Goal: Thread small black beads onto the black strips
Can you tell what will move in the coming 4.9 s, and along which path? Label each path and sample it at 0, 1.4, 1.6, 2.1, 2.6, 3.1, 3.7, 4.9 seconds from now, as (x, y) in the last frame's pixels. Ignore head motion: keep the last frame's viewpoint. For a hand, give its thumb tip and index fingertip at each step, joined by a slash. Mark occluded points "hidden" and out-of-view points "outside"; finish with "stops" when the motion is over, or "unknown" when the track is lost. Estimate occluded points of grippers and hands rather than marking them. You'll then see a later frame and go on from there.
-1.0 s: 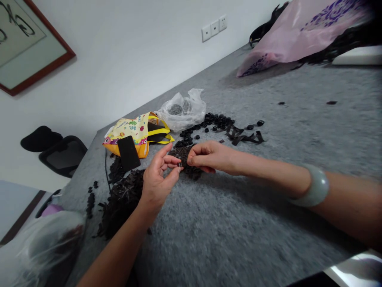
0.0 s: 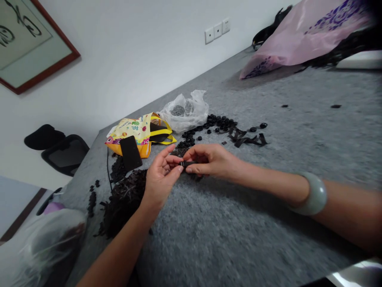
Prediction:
short black strip: (188, 164) (184, 157) (183, 161) (181, 160) (182, 165) stops
small black buckle bead: (182, 164) (179, 157) hidden hidden hidden hidden hidden hidden
left hand: (182, 167)/(175, 146) (179, 163)/(175, 156) (181, 161)/(177, 158) (179, 158)/(178, 160) (183, 167)/(175, 168) (182, 165)/(175, 166) (185, 166)/(179, 165) (179, 164)/(170, 168)
right hand: (185, 170)/(185, 164) (184, 157)/(183, 157) (182, 162)/(183, 163) (183, 163)/(180, 167) (184, 167)/(181, 163) (182, 167)/(181, 163) (185, 171)/(182, 168) (187, 168)/(185, 165)

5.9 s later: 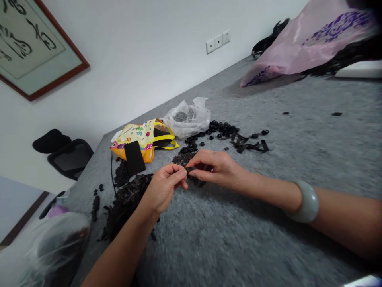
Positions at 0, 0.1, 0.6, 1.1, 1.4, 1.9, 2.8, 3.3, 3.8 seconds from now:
left hand: (190, 170)/(186, 175) (190, 170)/(186, 175) (185, 166)/(181, 166) (186, 168)/(185, 168) (191, 170)/(186, 169) (186, 169)/(184, 169) (190, 173)/(184, 169) (138, 186)/(139, 181) (115, 207)/(117, 201)

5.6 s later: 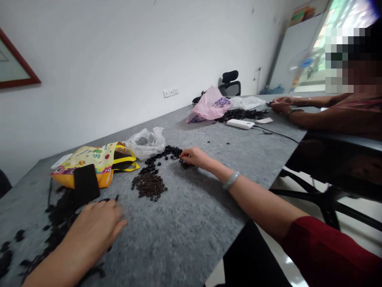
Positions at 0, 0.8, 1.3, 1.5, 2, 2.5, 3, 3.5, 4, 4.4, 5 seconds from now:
short black strip: hidden hidden hidden hidden hidden (178, 156) (153, 163) (156, 168) stops
small black buckle bead: hidden hidden hidden hidden hidden hidden (149, 165) (154, 167) (155, 170) hidden hidden
right hand: (183, 160)/(179, 161) (177, 164)/(174, 165) (188, 156)/(185, 157) (185, 163)/(182, 164) (182, 164)/(181, 165) (175, 153)/(178, 155) (153, 160)/(155, 161) (156, 167)/(159, 167) (158, 171)/(160, 170) (154, 170)/(158, 169) (155, 172)/(159, 173)

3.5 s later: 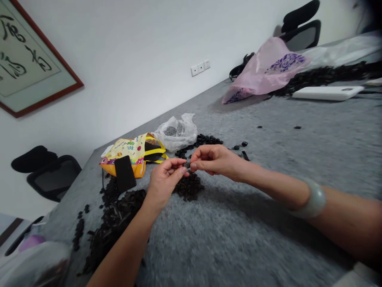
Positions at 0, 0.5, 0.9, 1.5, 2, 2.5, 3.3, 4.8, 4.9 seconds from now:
left hand: (188, 168)/(186, 162) (187, 170)/(189, 166) (190, 169)/(189, 165) (191, 173)/(190, 168) (189, 169)/(187, 163) (185, 168)/(180, 160) (188, 166)/(182, 165) (189, 173)/(180, 171) (190, 173)/(180, 170)
right hand: (190, 166)/(193, 165) (193, 169)/(194, 169) (188, 170)/(192, 167) (190, 172)/(194, 172) (189, 170)/(187, 164) (190, 168)/(185, 165) (190, 165)/(190, 166) (187, 171)/(183, 170) (188, 172)/(183, 171)

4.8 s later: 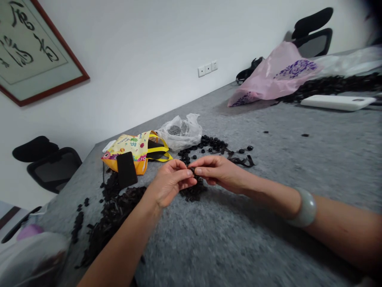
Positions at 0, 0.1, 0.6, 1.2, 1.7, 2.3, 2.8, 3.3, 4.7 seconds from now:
left hand: (196, 173)/(186, 170) (197, 173)/(185, 169) (194, 169)/(186, 167) (191, 168)/(187, 171) (188, 170)/(180, 170) (197, 169)/(192, 170) (196, 169)/(190, 172) (194, 172)/(190, 175) unknown
right hand: (194, 171)/(188, 170) (194, 172)/(188, 170) (196, 175)/(190, 173) (196, 172)/(191, 169) (197, 168)/(194, 166) (195, 172)/(189, 168) (192, 172)/(191, 169) (192, 172)/(195, 172) unknown

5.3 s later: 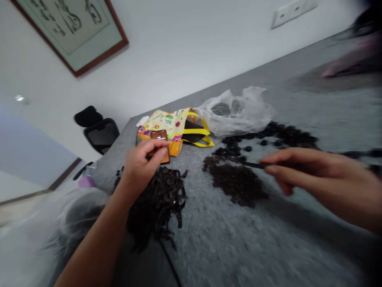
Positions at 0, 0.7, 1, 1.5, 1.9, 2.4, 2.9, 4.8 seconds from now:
short black strip: (255, 165) (242, 178) (238, 179) (239, 181) (237, 180) (239, 187) (237, 185) hidden
left hand: (163, 153)/(169, 150) (234, 183)/(237, 178) (243, 185)/(235, 177) (243, 185)/(233, 184) (234, 184)/(227, 182) (236, 191)/(233, 187) (233, 185)/(231, 184) unknown
right hand: (255, 173)/(253, 171) (245, 183)/(243, 178) (242, 185)/(239, 180) (242, 189)/(234, 176) (246, 185)/(238, 178) (246, 190)/(240, 191) (242, 189)/(239, 190) unknown

